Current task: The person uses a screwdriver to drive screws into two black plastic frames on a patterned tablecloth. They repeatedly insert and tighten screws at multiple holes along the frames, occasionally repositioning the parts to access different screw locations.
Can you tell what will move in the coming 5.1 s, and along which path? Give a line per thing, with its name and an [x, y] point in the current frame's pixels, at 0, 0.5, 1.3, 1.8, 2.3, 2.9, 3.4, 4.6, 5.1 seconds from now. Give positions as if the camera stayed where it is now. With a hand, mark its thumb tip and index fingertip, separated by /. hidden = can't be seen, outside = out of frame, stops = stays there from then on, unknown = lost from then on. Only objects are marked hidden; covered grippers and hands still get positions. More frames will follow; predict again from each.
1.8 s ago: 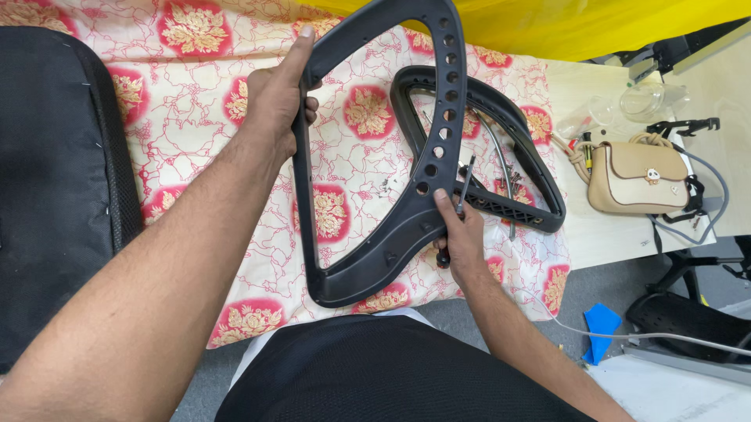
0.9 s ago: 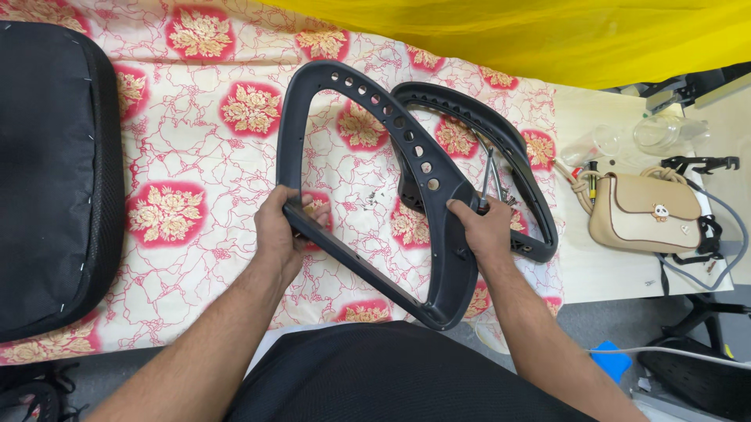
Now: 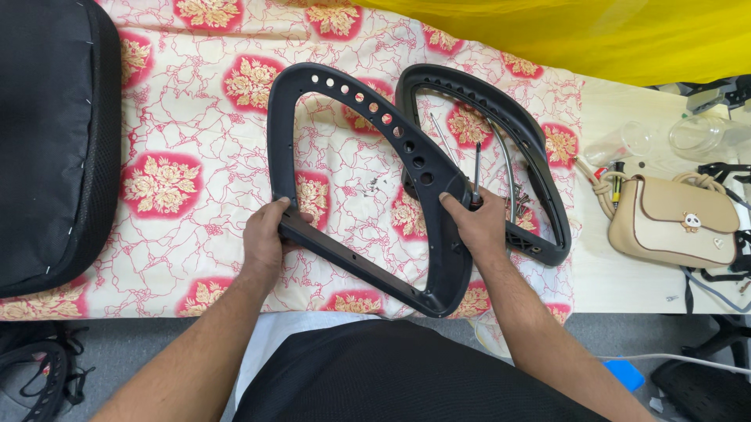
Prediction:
left hand: [282, 199]/[299, 211] [276, 196]/[301, 209] [280, 196]/[300, 206] [288, 201]/[294, 200] [292, 203]/[291, 202] [293, 196]/[291, 193] [294, 201]/[290, 196] stops

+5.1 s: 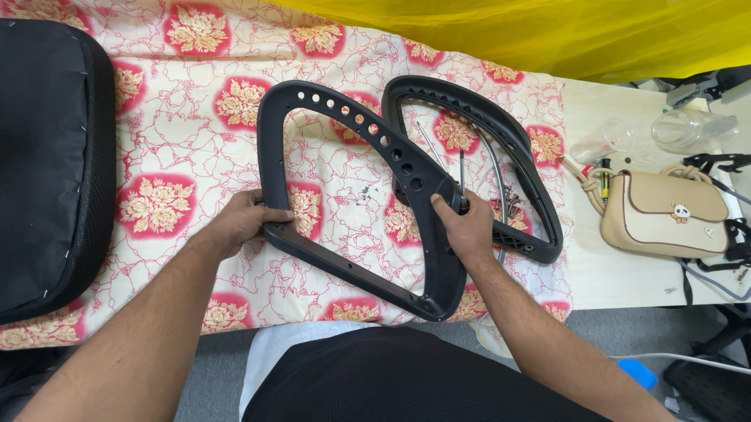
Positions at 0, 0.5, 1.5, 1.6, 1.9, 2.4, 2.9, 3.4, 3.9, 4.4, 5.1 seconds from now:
black plastic armrest frame with round holes: [406, 169] [408, 168] [411, 169] [410, 170] [412, 169] [411, 142] [390, 134] [367, 137] [353, 146] [278, 128] [272, 147]
screwdriver with black and red handle: [462, 202] [464, 201] [468, 203] [468, 204] [472, 207] [482, 174] [475, 144] [452, 136] [424, 128] [518, 133] [475, 152]
left hand: [289, 216]/[286, 210] [291, 216]/[287, 207] [288, 183]/[289, 197] [289, 178]/[289, 195] [289, 152]/[288, 162] [259, 135]/[269, 166] [244, 114]/[226, 116] [310, 131]/[297, 93] [350, 130]/[302, 131] [276, 102]/[256, 142] [251, 130]/[283, 175]
right hand: [435, 198]/[441, 206] [436, 198]/[440, 206] [441, 199]/[445, 210] [441, 199]/[446, 210] [442, 202]/[445, 212] [449, 173]/[459, 187] [437, 157]/[445, 159] [413, 153]/[423, 155] [385, 146]/[403, 144] [486, 107]/[480, 121] [463, 133]/[432, 154]

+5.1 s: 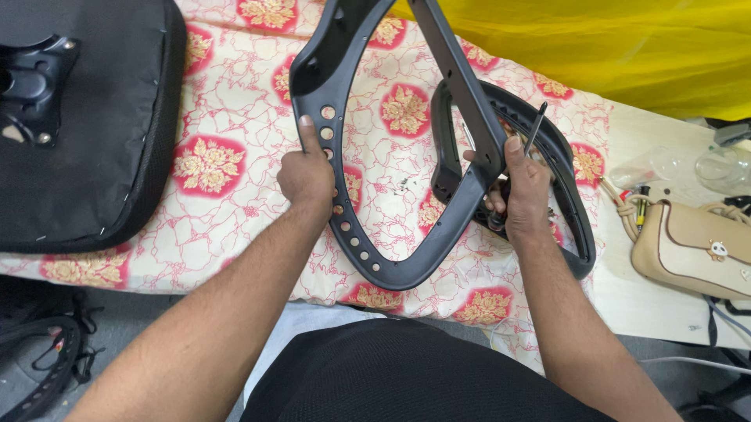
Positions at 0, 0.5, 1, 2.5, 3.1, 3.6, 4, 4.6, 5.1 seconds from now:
black plastic armrest frame with round holes: [326, 134] [343, 154] [381, 183] [370, 249] [369, 250] [372, 242] [381, 248] [385, 261] [386, 260]
screwdriver with black and red handle: [522, 158] [515, 185] [558, 186] [537, 174] [468, 168] [395, 191] [375, 190] [400, 175] [366, 178]
left hand: [306, 115]/[325, 163] [322, 148]/[354, 184] [362, 128]/[368, 141] [317, 172]/[342, 192] [313, 178]/[334, 199] [313, 171]/[329, 201] [327, 180]/[341, 193] [332, 191]/[346, 202] [336, 206]/[348, 202]
right hand: [515, 139]/[477, 157] [472, 177]/[489, 193] [516, 175]/[519, 180] [505, 179]/[507, 142] [439, 167]/[432, 143] [399, 211]/[388, 182] [377, 205]/[381, 181] [403, 179]/[419, 168] [361, 174]/[377, 163]

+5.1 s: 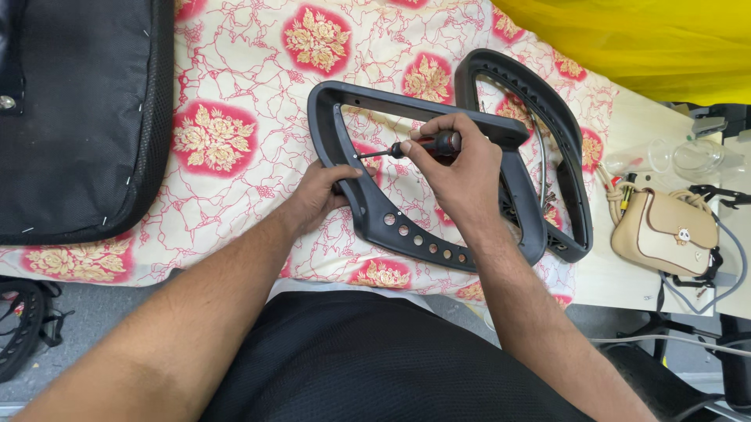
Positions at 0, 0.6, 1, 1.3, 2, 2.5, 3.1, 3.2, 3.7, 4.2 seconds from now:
screwdriver with black and red handle: [411, 148] [391, 134] [369, 122] [363, 126] [354, 126] [360, 126] [366, 127] [365, 127] [379, 138] [375, 134]
right hand: [407, 143]/[425, 131] [379, 132]/[405, 119] [353, 128]/[364, 104] [358, 133]/[349, 112] [353, 129]/[346, 97] [362, 145]/[375, 136] [361, 139]/[362, 110] [358, 142]/[358, 111] [379, 135]/[382, 120] [361, 129]/[371, 109]

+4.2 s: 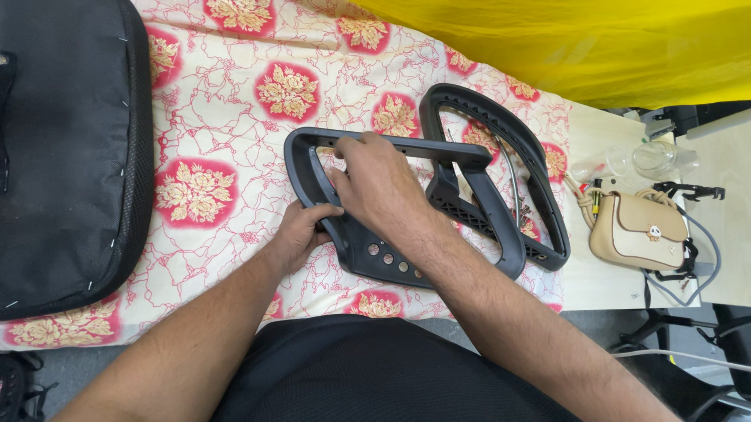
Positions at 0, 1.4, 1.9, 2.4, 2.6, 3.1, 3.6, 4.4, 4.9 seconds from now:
right hand: [333, 173]/[340, 153] [360, 189]/[351, 162] [350, 166]/[364, 159] [349, 191]/[344, 164] [340, 161]/[366, 167] [341, 185]/[346, 160] [352, 175]/[356, 156] [364, 181]/[340, 153] [359, 182]/[344, 153]

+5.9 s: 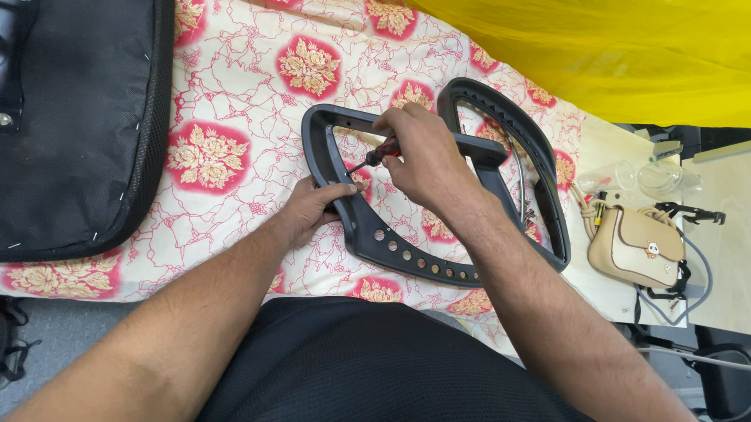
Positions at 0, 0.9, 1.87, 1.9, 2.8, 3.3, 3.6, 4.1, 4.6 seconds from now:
screwdriver with black and red handle: [378, 154] [400, 137] [384, 145] [384, 146] [371, 147] [368, 148] [368, 140] [364, 141] [366, 147]
right hand: [387, 156]/[382, 127] [403, 127]/[418, 112] [380, 133]/[391, 115] [379, 133]/[391, 116] [363, 150]/[361, 118] [355, 132]/[368, 94] [369, 125]/[376, 94] [372, 130]/[374, 101] [360, 137]/[372, 125]

